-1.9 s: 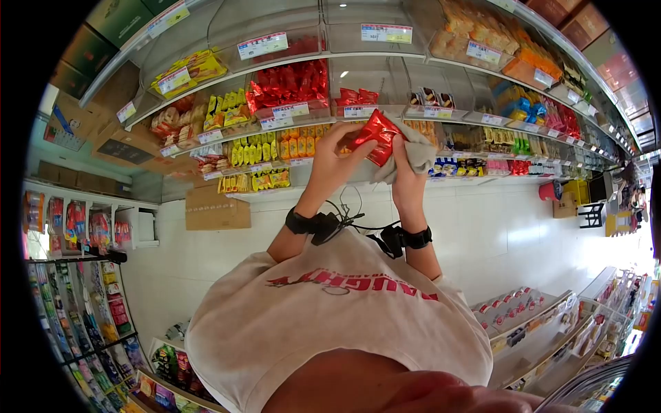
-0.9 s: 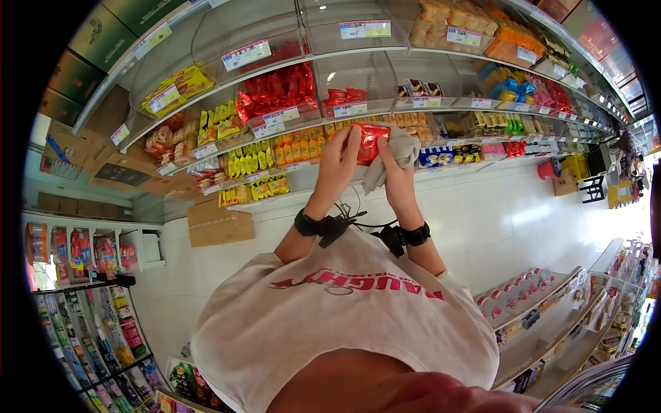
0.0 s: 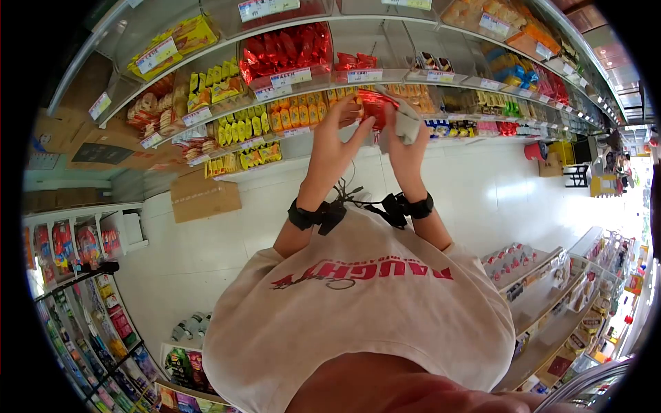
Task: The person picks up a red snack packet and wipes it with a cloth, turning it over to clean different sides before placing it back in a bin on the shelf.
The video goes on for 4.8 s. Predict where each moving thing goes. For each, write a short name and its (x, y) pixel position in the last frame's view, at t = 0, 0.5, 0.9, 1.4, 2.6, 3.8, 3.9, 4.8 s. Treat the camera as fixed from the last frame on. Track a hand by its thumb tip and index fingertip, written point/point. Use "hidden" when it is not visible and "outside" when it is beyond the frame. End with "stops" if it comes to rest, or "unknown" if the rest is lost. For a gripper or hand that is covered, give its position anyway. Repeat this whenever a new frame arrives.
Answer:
grey cloth: (406, 122) (333, 128) (314, 126) (384, 72) (367, 37) (347, 61) (349, 59) (386, 59)
red snack packet: (375, 108) (308, 132) (286, 117) (357, 73) hidden hidden hidden hidden
red snack packet: hidden hidden hidden hidden hidden (315, 61) (318, 65) (370, 55)
left hand: (371, 120)/(355, 95) (306, 120)/(314, 129) (288, 106)/(282, 105) (360, 77)/(358, 70) (327, 37)/(328, 34) (299, 57)/(302, 56) (306, 59)/(309, 62) (372, 72)/(367, 50)
right hand: (387, 111)/(390, 101) (329, 108)/(326, 109) (299, 120)/(297, 113) (370, 74)/(367, 72) (353, 34)/(348, 34) (335, 52)/(331, 56) (333, 51)/(333, 52) (376, 66)/(389, 43)

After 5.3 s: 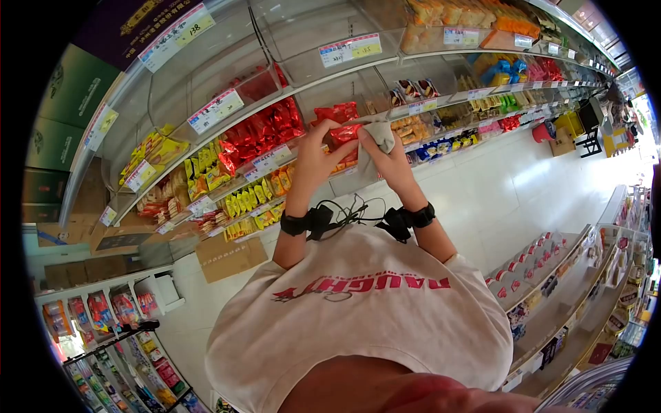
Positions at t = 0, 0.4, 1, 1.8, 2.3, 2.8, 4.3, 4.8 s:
grey cloth: (377, 141) (385, 133) (376, 138) (379, 151) (404, 145) (415, 149) (340, 182) (343, 206)
red snack packet: (345, 138) (352, 115) (343, 134) (348, 150) (362, 146) (378, 147) (301, 189) (310, 196)
left hand: (352, 145)/(341, 126) (356, 125)/(340, 112) (348, 127)/(341, 128) (348, 133)/(345, 138) (354, 139)/(349, 132) (390, 158)/(379, 146) (305, 203)/(282, 186) (312, 210)/(292, 192)
right hand: (363, 134)/(359, 134) (369, 126)/(365, 120) (364, 131)/(362, 123) (365, 150)/(362, 145) (390, 142)/(384, 135) (399, 148)/(396, 146) (321, 182)/(323, 177) (322, 202)/(325, 200)

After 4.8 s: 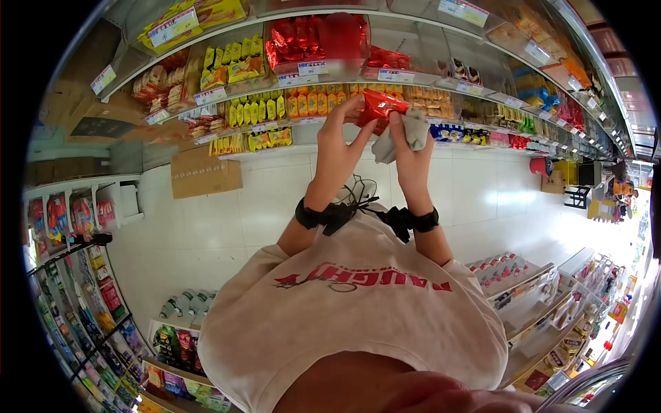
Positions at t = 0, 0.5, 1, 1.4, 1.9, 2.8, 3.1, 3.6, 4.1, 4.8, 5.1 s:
grey cloth: (410, 131) (455, 142) (489, 151) (489, 153) (470, 136) (415, 111) (430, 90) (417, 70) (409, 68) (411, 59) (356, 62)
red snack packet: (380, 108) (438, 126) (467, 146) (474, 152) (463, 134) (394, 86) (403, 69) (402, 53) hidden hidden hidden
left hand: (376, 124)/(363, 97) (440, 137)/(438, 121) (466, 140)/(459, 129) (473, 149)/(473, 139) (478, 149)/(473, 120) (387, 100)/(380, 83) (396, 84)/(388, 67) (403, 62)/(398, 48) (398, 63)/(398, 55) (330, 74)/(331, 72) (279, 75)/(269, 69)
right hand: (393, 118)/(390, 119) (455, 130)/(442, 122) (491, 145)/(481, 136) (487, 150)/(478, 141) (480, 137)/(458, 128) (402, 100)/(401, 102) (416, 86)/(420, 83) (415, 80)/(417, 57) (409, 80)/(411, 58) (402, 58)/(402, 45) (347, 57)/(343, 59)

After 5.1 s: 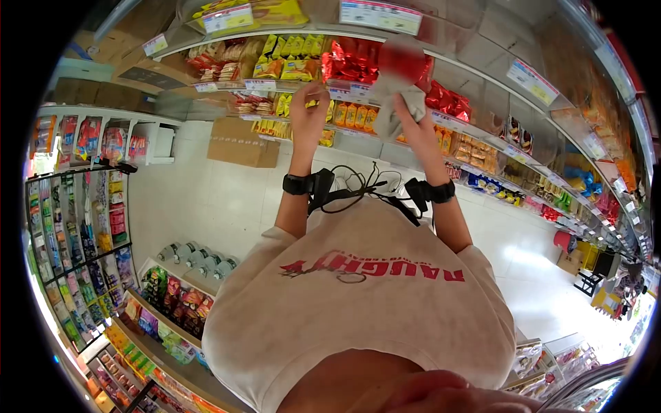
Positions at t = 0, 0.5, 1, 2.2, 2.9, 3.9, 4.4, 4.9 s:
grey cloth: (405, 105) (339, 73) (359, 74) (452, 131) (444, 132) (445, 137) (459, 145) (439, 156)
red snack packet: hidden (326, 61) (342, 62) (406, 122) (414, 112) (409, 126) (436, 121) (432, 135)
left hand: (327, 93)/(320, 83) (323, 91)/(320, 68) (334, 98)/(333, 73) (403, 128)/(409, 98) (413, 120)/(407, 99) (413, 119)/(409, 105) (422, 119)/(416, 94) (439, 140)/(443, 137)
right hand: (397, 99)/(394, 97) (324, 75)/(335, 65) (344, 81)/(353, 73) (450, 121)/(451, 111) (433, 116)/(432, 105) (436, 127)/(428, 116) (443, 138)/(453, 124) (460, 145)/(447, 133)

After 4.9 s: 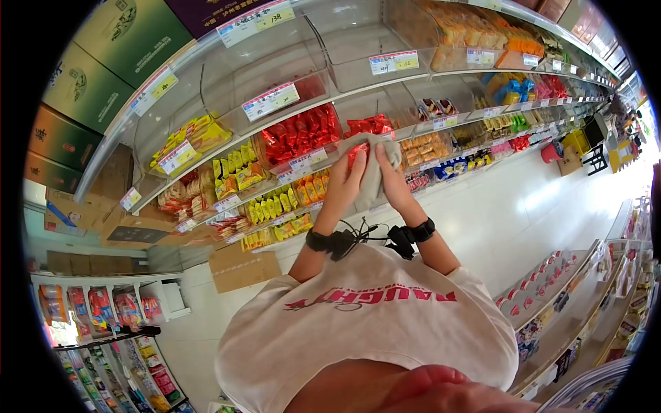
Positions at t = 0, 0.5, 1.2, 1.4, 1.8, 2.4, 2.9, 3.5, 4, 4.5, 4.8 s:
grey cloth: (374, 165) (350, 175) (306, 180) (304, 182) (322, 183) (377, 145) (406, 117) (399, 121) (393, 120) (376, 139) (379, 122)
red snack packet: (357, 155) (330, 162) (289, 197) (281, 193) (294, 180) (354, 150) (385, 134) (386, 131) (379, 118) (371, 121) (364, 126)
left hand: (360, 153)/(365, 151) (329, 166)/(335, 151) (282, 193)/(283, 181) (274, 190)/(273, 179) (289, 184)/(286, 170) (351, 147)/(340, 131) (385, 135)/(383, 133) (390, 139)/(386, 129) (387, 125)/(381, 121) (372, 125)/(368, 117) (351, 129)/(351, 127)
right hand: (380, 146)/(369, 146) (342, 158)/(338, 157) (292, 186)/(296, 182) (289, 184)/(292, 179) (301, 190)/(309, 186) (362, 150)/(360, 143) (399, 119)/(393, 115) (392, 127)/(389, 118) (386, 126)/(389, 108) (377, 146)/(376, 125) (371, 125)/(372, 114)

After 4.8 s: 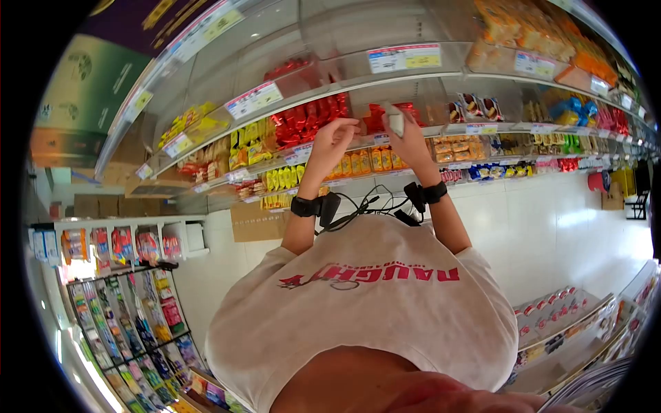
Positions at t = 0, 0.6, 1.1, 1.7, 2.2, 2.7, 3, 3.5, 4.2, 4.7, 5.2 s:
grey cloth: (395, 121) (317, 128) (310, 133) (290, 163) (301, 164) (291, 180) (297, 186) (305, 181) (376, 172) (406, 181) (387, 193)
red snack packet: hidden hidden (295, 127) (278, 139) (275, 159) (262, 179) (265, 183) (301, 179) (344, 172) (373, 166) (377, 187)
left hand: (354, 128)/(358, 123) (310, 134)/(306, 117) (299, 132)/(301, 114) (268, 142)/(275, 139) (259, 161)/(268, 155) (250, 180)/(257, 174) (257, 184)/(266, 176) (319, 183)/(315, 167) (349, 182)/(344, 164) (374, 173)/(350, 141) (378, 177)/(386, 162)
right hand: (383, 123)/(388, 109) (306, 128)/(306, 121) (296, 137)/(303, 117) (284, 167)/(287, 154) (289, 149)/(290, 151) (275, 175)/(281, 170) (280, 180)/(285, 171) (302, 189)/(310, 158) (371, 165)/(367, 159) (390, 177)/(398, 159) (378, 209)/(384, 175)

